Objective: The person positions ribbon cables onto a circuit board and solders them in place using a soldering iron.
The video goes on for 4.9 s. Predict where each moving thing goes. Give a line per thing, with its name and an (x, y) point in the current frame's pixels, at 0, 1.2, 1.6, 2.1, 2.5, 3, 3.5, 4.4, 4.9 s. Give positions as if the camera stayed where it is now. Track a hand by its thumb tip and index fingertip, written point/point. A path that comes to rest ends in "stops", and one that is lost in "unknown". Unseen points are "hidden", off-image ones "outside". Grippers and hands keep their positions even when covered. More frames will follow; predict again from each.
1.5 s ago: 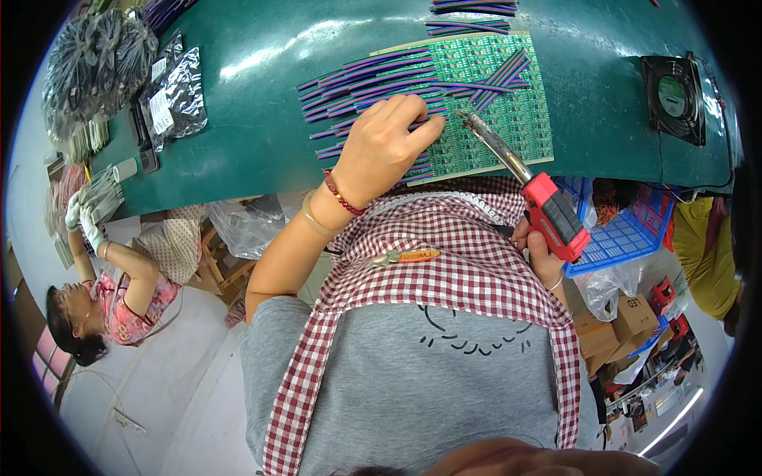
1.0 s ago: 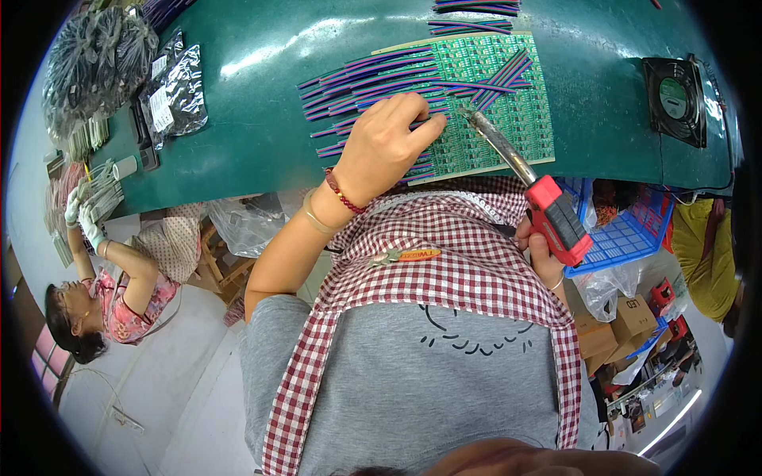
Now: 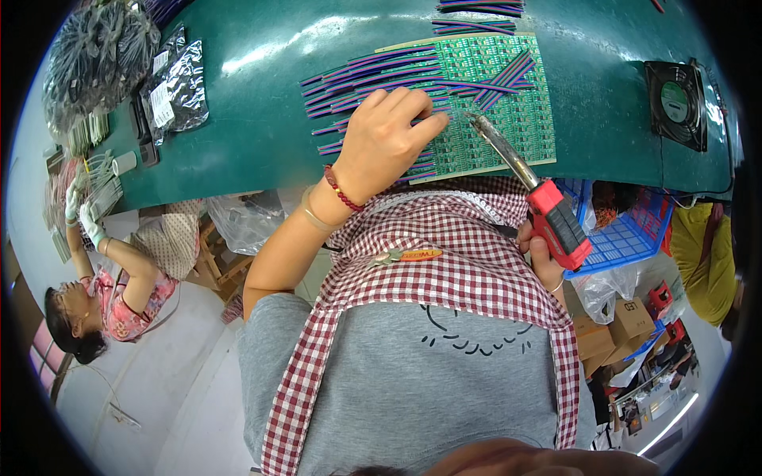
red soldering gun: (547, 200) (551, 202) (586, 195) (619, 200) (568, 195) (543, 197) (548, 203) (538, 207) (538, 208)
left hand: (426, 130)/(441, 120) (426, 129)/(440, 122) (438, 131)/(445, 126) (489, 91)/(490, 84) (426, 141)/(443, 131) stops
right hand: (523, 237)/(522, 223) (526, 237)/(524, 229) (564, 231)/(557, 198) (599, 233)/(591, 192) (559, 241)/(548, 201) (530, 238)/(519, 226) (525, 240)/(521, 229) (519, 243)/(520, 232) (517, 243)/(519, 233)

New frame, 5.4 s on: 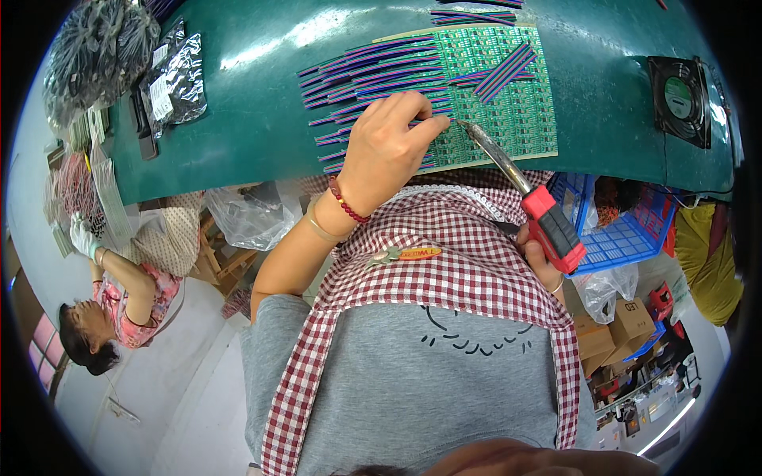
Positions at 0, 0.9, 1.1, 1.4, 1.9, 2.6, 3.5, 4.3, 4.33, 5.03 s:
red soldering gun: (539, 206) (624, 196) (622, 200) (622, 193) (570, 206) (536, 204) (537, 209) (539, 215) stops
left hand: (428, 130)/(441, 123) (507, 57)/(501, 48) (502, 48)/(493, 44) (502, 45)/(500, 41) (434, 146)/(442, 138) (432, 136)/(442, 129) stops
right hand: (518, 240)/(521, 230) (600, 230)/(597, 191) (600, 230)/(598, 193) (600, 227)/(596, 188) (555, 251)/(549, 206) (518, 238)/(516, 226) (515, 242)/(517, 231) (516, 246)/(520, 237) stops

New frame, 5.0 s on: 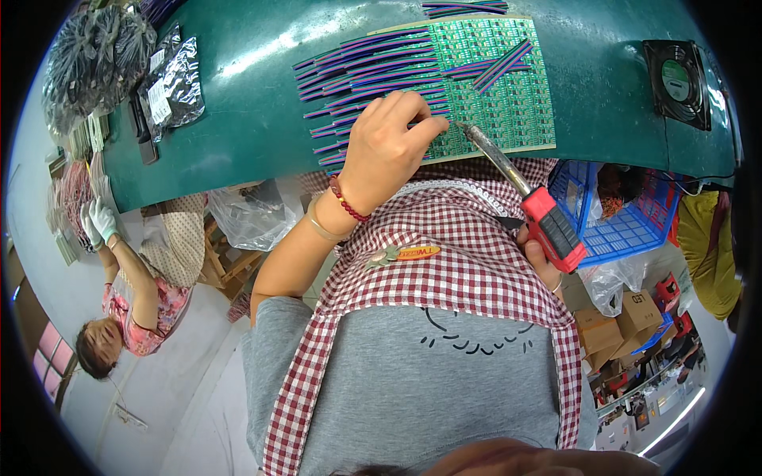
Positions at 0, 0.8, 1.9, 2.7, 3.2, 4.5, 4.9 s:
red soldering gun: (539, 207) (546, 206) (618, 193) (543, 202) (549, 208) (545, 214) (546, 215)
purple-blue ribbon cable: (418, 121) (434, 112) hidden hidden hidden hidden hidden
purple-blue ribbon cable: (502, 65) (502, 65) (491, 80) (417, 134) stops
left hand: (434, 131)/(439, 124) (436, 130)/(440, 123) (439, 86)/(445, 83) (426, 141)/(439, 131) stops
right hand: (519, 241)/(521, 231) (523, 240)/(523, 230) (595, 225)/(592, 191) (527, 239)/(525, 222) (528, 243)/(523, 234) (525, 248)/(522, 240) (526, 250)/(525, 236)

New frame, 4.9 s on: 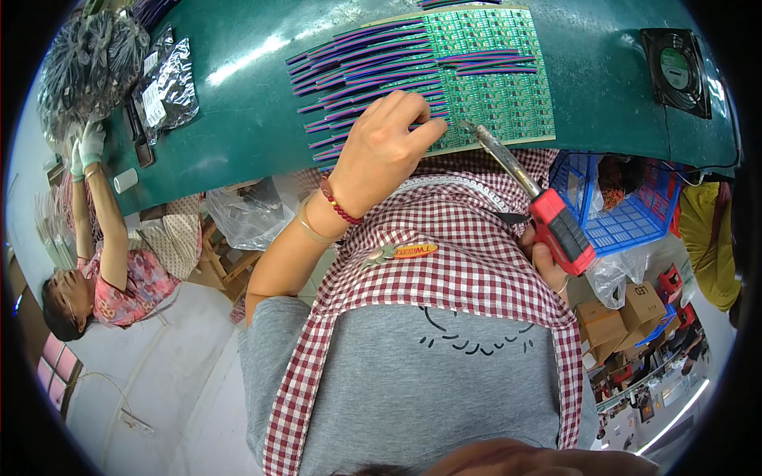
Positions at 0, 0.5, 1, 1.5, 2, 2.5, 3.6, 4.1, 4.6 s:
red soldering gun: (548, 208) (588, 200) (620, 195) (605, 195) (548, 203) (542, 208) stops
purple-blue ribbon cable: hidden hidden hidden (442, 108) (413, 137) (415, 138) (416, 135) stops
left hand: (423, 135)/(439, 125) (429, 135)/(437, 127) (502, 54)/(498, 49) (429, 111)/(451, 94) (430, 143)/(438, 135) stops
right hand: (528, 243)/(527, 230) (563, 240)/(557, 202) (599, 228)/(595, 192) (586, 235)/(580, 193) (528, 242)/(525, 225) (520, 244)/(521, 232) (525, 247)/(524, 235) stops

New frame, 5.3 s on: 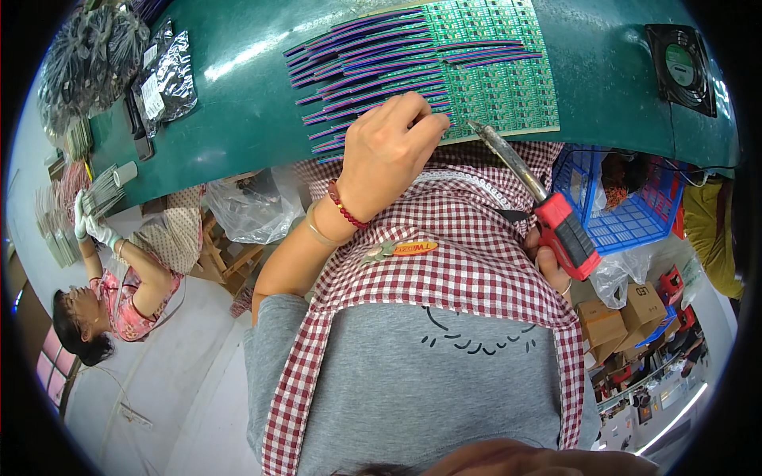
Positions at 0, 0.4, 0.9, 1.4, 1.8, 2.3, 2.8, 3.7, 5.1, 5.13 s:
red soldering gun: (555, 213) (559, 207) (554, 204) (565, 209) (574, 199) (543, 201) (555, 202) (637, 194) (551, 213) (552, 213)
purple-blue ribbon cable: hidden hidden hidden hidden hidden hidden hidden (525, 59) (419, 138) (419, 138)
left hand: (436, 132)/(438, 126) (436, 132)/(438, 127) (434, 130)/(438, 126) (433, 131)/(437, 127) (433, 130)/(436, 127) (433, 130)/(436, 126) (433, 129)/(437, 126) (510, 60)/(504, 53) (432, 143)/(441, 136) (433, 142)/(441, 136)
right hand: (530, 248)/(530, 238) (537, 245)/(533, 232) (537, 243)/(534, 222) (539, 248)/(533, 231) (557, 244)/(552, 202) (524, 239)/(523, 229) (533, 240)/(530, 228) (616, 228)/(609, 187) (530, 251)/(525, 236) (532, 251)/(526, 237)

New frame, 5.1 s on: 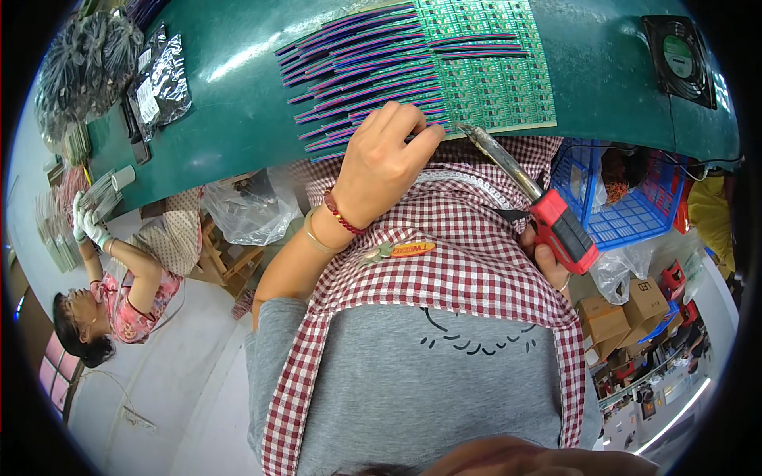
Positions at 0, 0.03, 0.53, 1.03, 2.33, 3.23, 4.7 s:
red soldering gun: (550, 209) (551, 209) (549, 210) (550, 212) (676, 224) (716, 214) (545, 201)
purple-blue ribbon cable: (413, 136) (413, 136) (413, 134) (415, 133) (412, 125) (398, 120) (438, 127)
left hand: (427, 140)/(435, 133) (428, 139)/(436, 133) (429, 140)/(435, 133) (430, 138)/(436, 132) (429, 139)/(435, 132) (419, 133)/(421, 129) (435, 133)/(435, 128)
right hand: (529, 248)/(524, 234) (531, 248)/(525, 234) (528, 249)/(523, 239) (529, 250)/(525, 237) (655, 264)/(647, 209) (697, 216)/(699, 191) (525, 240)/(524, 230)

